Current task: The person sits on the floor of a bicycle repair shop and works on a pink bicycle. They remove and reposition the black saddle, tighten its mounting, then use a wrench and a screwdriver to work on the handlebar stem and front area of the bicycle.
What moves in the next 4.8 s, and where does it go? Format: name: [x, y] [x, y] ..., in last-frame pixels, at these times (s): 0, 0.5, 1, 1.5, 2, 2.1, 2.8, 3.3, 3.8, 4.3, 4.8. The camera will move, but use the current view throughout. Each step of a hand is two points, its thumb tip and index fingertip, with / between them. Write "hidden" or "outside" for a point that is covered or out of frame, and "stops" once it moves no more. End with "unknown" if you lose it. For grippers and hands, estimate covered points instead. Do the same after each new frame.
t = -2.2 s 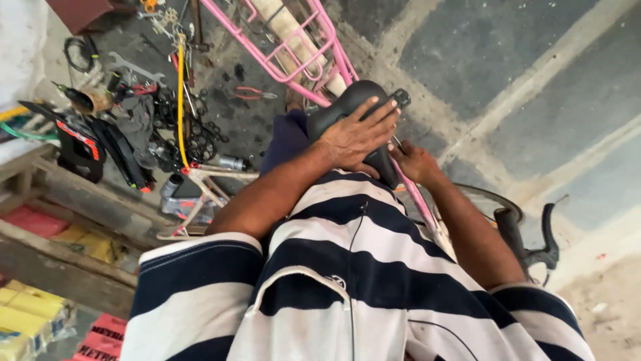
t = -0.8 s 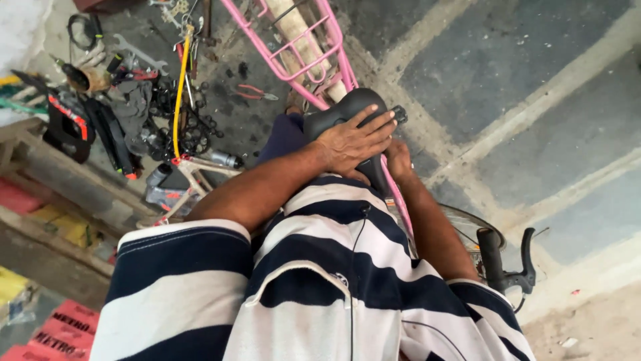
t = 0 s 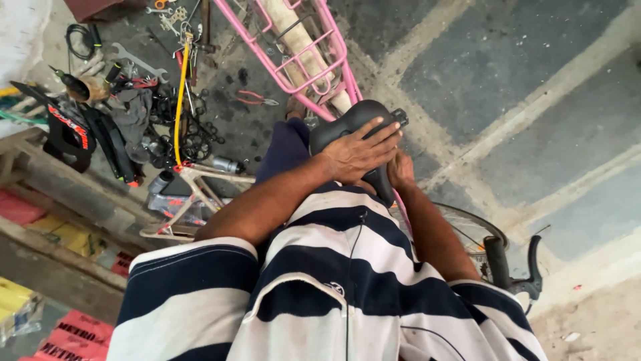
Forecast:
pink bicycle: [343, 103] [341, 99] [339, 103] [340, 107] [356, 122] [353, 116] [347, 103] [347, 104] [347, 101] [347, 101] [346, 109]
silver ring wrench: hidden hidden hidden hidden [379, 144] [378, 142] hidden hidden hidden hidden [384, 163]
left hand: [371, 193]/[392, 148] [373, 192]/[394, 146] [369, 190]/[389, 143] [368, 194]/[392, 148] [366, 174]/[372, 123] [360, 173]/[361, 111] [378, 190]/[398, 137] [375, 186]/[393, 134] [374, 187]/[391, 133] [374, 188]/[392, 133] [374, 191]/[393, 139]
right hand: [389, 148]/[387, 143] [396, 142]/[385, 149] [375, 130]/[371, 126] [388, 153]/[385, 154] [388, 144]/[384, 158] [383, 138]/[378, 150] [393, 153]/[390, 153] [392, 138]/[380, 142] [380, 120]/[372, 121] [385, 132]/[378, 129] [388, 156]/[387, 155]

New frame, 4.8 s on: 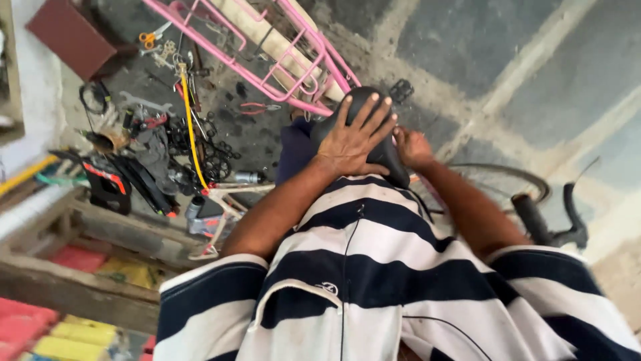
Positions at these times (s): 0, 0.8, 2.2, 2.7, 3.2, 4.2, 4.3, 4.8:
right hand: [397, 131]/[395, 130] [383, 106]/[376, 107] [390, 131]/[387, 124] [394, 125]/[389, 136] [377, 115]/[369, 105] [395, 129]/[398, 139] [394, 127]/[395, 139] [388, 116]/[381, 124]

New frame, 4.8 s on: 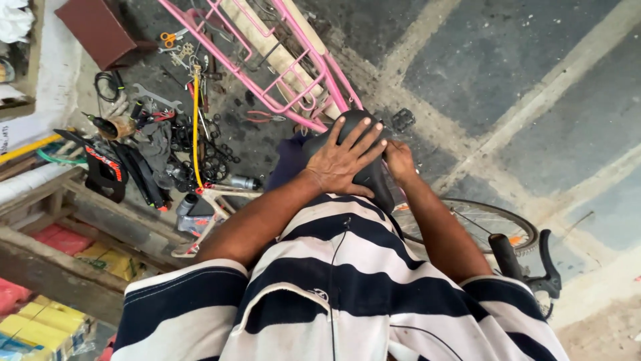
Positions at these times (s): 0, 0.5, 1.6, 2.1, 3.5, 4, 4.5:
pink bicycle: [339, 115] [334, 117] [338, 123] [357, 137] [365, 136] [374, 134] [374, 132]
black bicycle saddle: [352, 154] [348, 154] [348, 155] [348, 148] [349, 141] [349, 141] [353, 135]
silver ring wrench: hidden hidden [387, 131] [360, 204] [365, 204] [382, 203] [374, 206]
left hand: [372, 197]/[383, 140] [369, 195]/[380, 140] [370, 195]/[380, 143] [301, 153]/[307, 130] [330, 147]/[338, 119] [333, 146]/[342, 122] [352, 118]/[361, 96]
right hand: [386, 142]/[378, 149] [376, 138]/[367, 132] [401, 134]/[388, 147] [362, 217]/[367, 212] [346, 185]/[349, 176] [352, 181]/[355, 166] [352, 169]/[357, 157]

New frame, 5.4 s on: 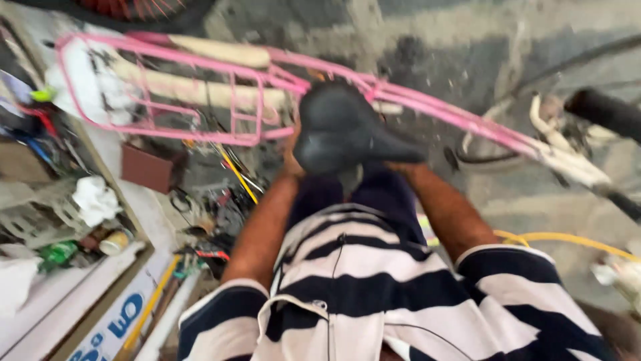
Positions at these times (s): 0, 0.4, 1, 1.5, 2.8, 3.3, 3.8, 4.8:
pink bicycle: [351, 95] [362, 101] [355, 100] [354, 95] [343, 99] [348, 92] stops
black bicycle saddle: [344, 133] [345, 133] [346, 138] [347, 138] [353, 140] stops
silver ring wrench: [406, 170] [397, 172] [393, 180] [394, 180] hidden hidden [401, 170] hidden
right hand: [363, 139]/[365, 132] [408, 178]/[418, 175] [406, 191]/[408, 183] [409, 190]/[410, 180] [347, 129]/[345, 114] [401, 164]/[408, 153] [404, 175]/[407, 166] [407, 171]/[414, 166]

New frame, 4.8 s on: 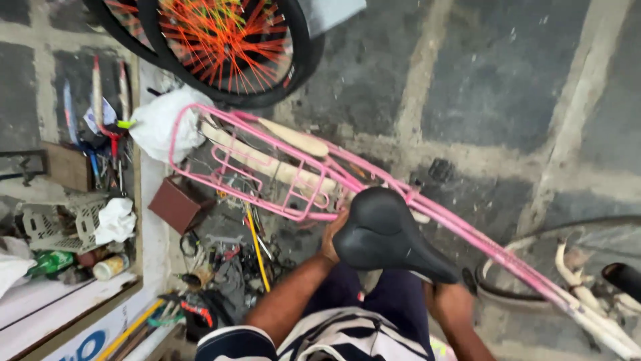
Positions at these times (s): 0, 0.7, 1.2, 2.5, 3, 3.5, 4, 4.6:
pink bicycle: [386, 196] [391, 201] [393, 204] [391, 201] [391, 201] [393, 203] [396, 206] [396, 209]
black bicycle saddle: [386, 236] [383, 242] [382, 246] [376, 242] [376, 233] [379, 238] [381, 248] [390, 220]
silver ring wrench: hidden [422, 294] hidden [416, 291] [413, 289] [409, 287] hidden hidden
left hand: [357, 227]/[360, 209] [360, 240]/[361, 218] [360, 242]/[360, 219] [358, 239]/[358, 217] [358, 234]/[357, 211] [357, 238]/[357, 214] [356, 244]/[355, 219] [331, 234]/[327, 216]
right hand: [427, 283]/[434, 279] [428, 304]/[432, 293] [383, 246]/[383, 237] [418, 293]/[426, 290] [394, 252]/[395, 238] [422, 302]/[421, 290] [409, 278]/[411, 259] [410, 264]/[406, 251]

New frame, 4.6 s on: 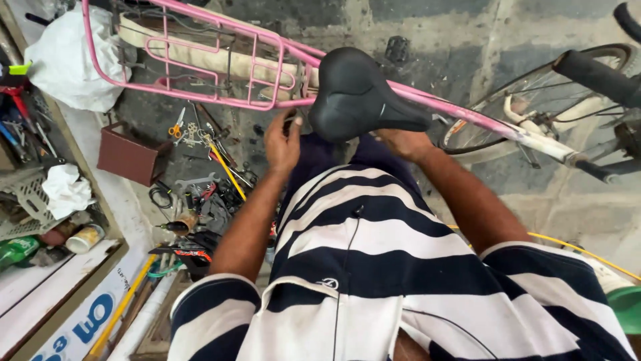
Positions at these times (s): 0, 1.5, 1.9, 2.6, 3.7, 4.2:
pink bicycle: [361, 85] [320, 71] [322, 69] [328, 74] [358, 95] [370, 109]
black bicycle saddle: [357, 98] [360, 96] [361, 95] [349, 104] [345, 93] [344, 92]
silver ring wrench: hidden hidden [402, 91] [405, 56] [351, 233] [353, 199]
left hand: [303, 120]/[295, 104] [379, 96]/[324, 51] [381, 94]/[324, 49] [352, 89]/[319, 71] [363, 131]/[377, 79] [352, 130]/[367, 79]
right hand: [383, 136]/[376, 125] [371, 69]/[362, 73] [388, 72]/[386, 78] [402, 76]/[408, 86] [344, 236]/[342, 240] [339, 207]/[340, 208]

